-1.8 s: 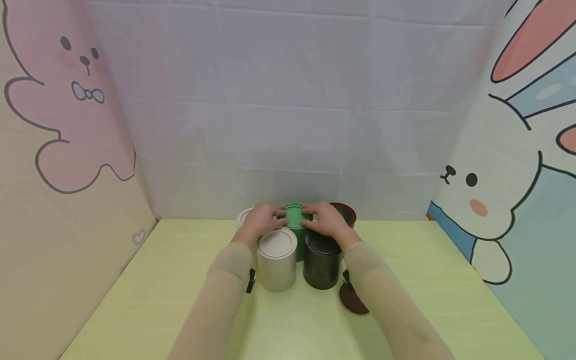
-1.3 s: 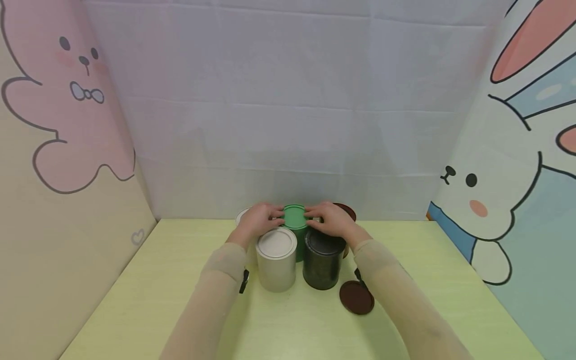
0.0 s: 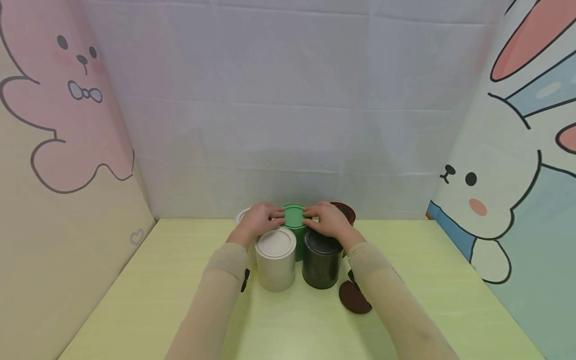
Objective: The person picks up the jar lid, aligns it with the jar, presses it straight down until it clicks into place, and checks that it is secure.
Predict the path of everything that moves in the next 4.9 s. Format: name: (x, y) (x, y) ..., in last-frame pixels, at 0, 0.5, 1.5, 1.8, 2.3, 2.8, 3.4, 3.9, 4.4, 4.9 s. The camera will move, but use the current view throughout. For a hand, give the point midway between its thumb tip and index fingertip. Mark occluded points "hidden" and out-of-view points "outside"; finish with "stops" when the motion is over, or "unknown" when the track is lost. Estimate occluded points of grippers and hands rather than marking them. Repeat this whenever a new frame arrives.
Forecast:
left hand: (284, 218) (284, 217) (287, 219) (287, 220) (287, 221) (287, 221) (287, 219) (297, 221) (307, 237) (321, 262)
right hand: (301, 219) (301, 219) (298, 219) (298, 219) (299, 219) (299, 219) (302, 218) (317, 221) (327, 231) (340, 250)

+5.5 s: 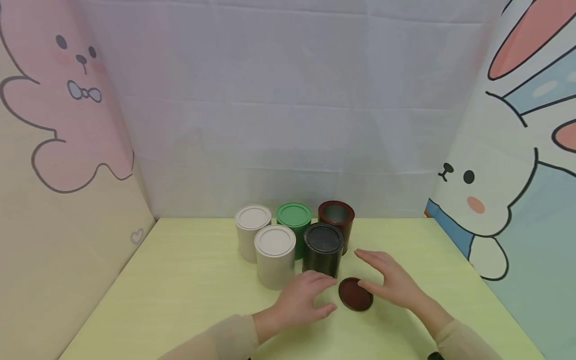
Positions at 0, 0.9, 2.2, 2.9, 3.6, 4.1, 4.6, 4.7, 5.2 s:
dark red round jar lid: (356, 294) (356, 294) (353, 305) (352, 302) (354, 289) (358, 278) (356, 253) (354, 247) (347, 225)
left hand: (335, 293) (347, 304) (344, 306) (343, 303) (346, 290) (349, 280) (346, 257) (345, 251) (338, 227)
right hand: (356, 267) (359, 294) (359, 305) (357, 302) (362, 289) (367, 279) (364, 258) (362, 252) (356, 228)

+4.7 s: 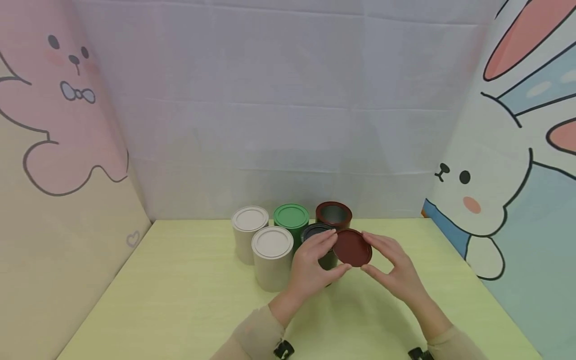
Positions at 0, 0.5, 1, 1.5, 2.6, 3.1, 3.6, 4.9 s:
dark red round jar lid: (352, 248) (344, 226) (338, 207) (334, 205) (333, 210) stops
left hand: (343, 252) (335, 228) (330, 207) (328, 204) (324, 209) (324, 212) (325, 215) (331, 226)
right hand: (360, 253) (353, 229) (347, 210) (343, 206) (341, 211) (341, 213) (343, 216) (342, 223)

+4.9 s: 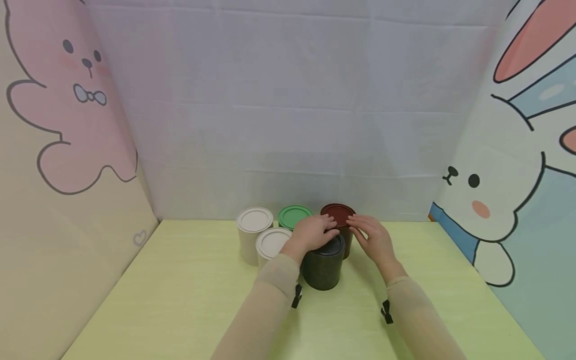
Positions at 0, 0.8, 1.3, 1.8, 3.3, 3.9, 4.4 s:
right hand: (347, 226) (348, 222) (345, 213) stops

